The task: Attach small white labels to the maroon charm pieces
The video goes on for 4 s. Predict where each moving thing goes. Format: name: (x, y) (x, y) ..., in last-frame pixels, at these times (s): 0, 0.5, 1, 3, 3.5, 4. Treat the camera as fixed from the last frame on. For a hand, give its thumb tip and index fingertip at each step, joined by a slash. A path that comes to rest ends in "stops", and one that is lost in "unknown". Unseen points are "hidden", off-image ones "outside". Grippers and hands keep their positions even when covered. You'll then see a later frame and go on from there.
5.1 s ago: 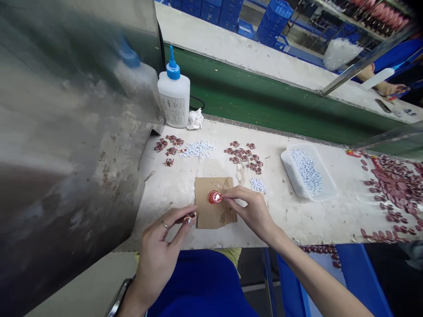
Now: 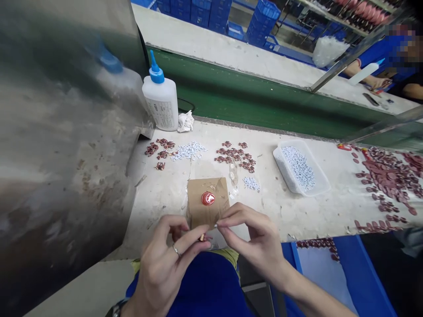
maroon charm piece: hidden hidden hidden hidden (176, 243) (180, 230)
small white label: (215, 225) (208, 238) hidden hidden hidden hidden
small white label: hidden hidden hidden (237, 195) (215, 199) (213, 197)
left hand: (198, 237)/(206, 228) (203, 250)/(209, 237) (202, 244)/(208, 234) unknown
right hand: (222, 228)/(219, 230) (215, 244)/(209, 245) (212, 243)/(201, 242) (242, 196)/(237, 198) (223, 200)/(217, 202) (221, 199)/(216, 201)

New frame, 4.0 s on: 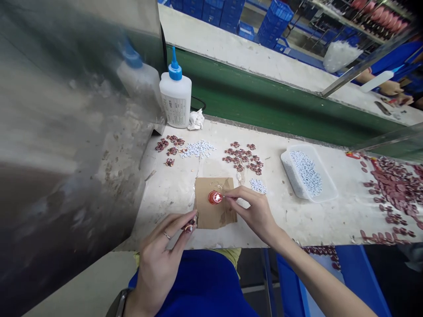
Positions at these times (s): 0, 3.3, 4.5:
small white label: hidden (238, 199) (217, 226)
right hand: (230, 198)/(224, 199) (242, 202)/(240, 203) (221, 229)/(216, 229)

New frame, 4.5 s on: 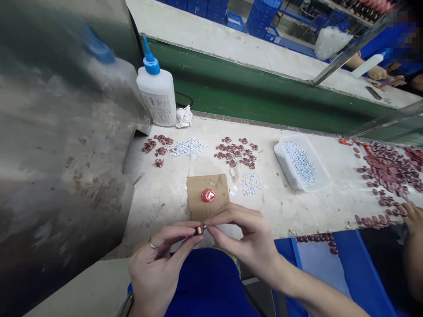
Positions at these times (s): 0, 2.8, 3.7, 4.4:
maroon charm piece: hidden hidden (187, 218) (201, 224)
small white label: hidden (240, 198) (213, 197) (204, 222)
right hand: (210, 230)/(204, 231) (243, 197)/(242, 201) (220, 199)/(213, 200) (215, 227)/(202, 225)

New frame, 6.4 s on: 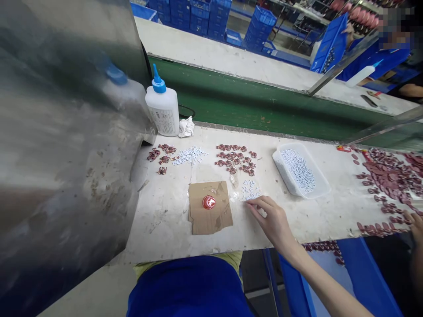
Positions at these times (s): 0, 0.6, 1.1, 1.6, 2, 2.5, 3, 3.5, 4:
maroon charm piece: hidden hidden (184, 240) (189, 223) (188, 222) (188, 222) (188, 223) (188, 222) (198, 227)
small white label: (245, 203) (240, 204) (242, 207) (230, 202) (230, 202) (236, 200) (219, 202) (213, 200) (212, 216)
right hand: (250, 204)/(246, 204) (247, 212)/(237, 209) (244, 207)/(244, 208) (233, 204)/(231, 205) (232, 204)/(233, 203) (241, 203)/(236, 203) (220, 205)/(219, 203) (220, 203)/(214, 205) (217, 219)/(214, 219)

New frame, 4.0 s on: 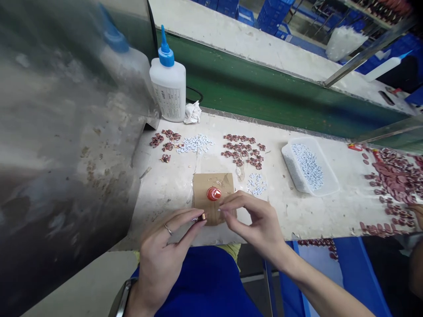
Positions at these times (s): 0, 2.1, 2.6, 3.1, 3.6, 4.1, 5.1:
maroon charm piece: (200, 217) (249, 132) stops
maroon charm piece: hidden hidden hidden (167, 255) (179, 217) (179, 212) (205, 231)
small white label: hidden (251, 189) (243, 191) (240, 193) (222, 192) (220, 193) (228, 223)
right hand: (225, 212)/(222, 212) (256, 191)/(251, 190) (249, 196)/(244, 192) (244, 195)/(241, 197) (227, 195)/(223, 195) (227, 195)/(221, 196) (232, 227)/(232, 228)

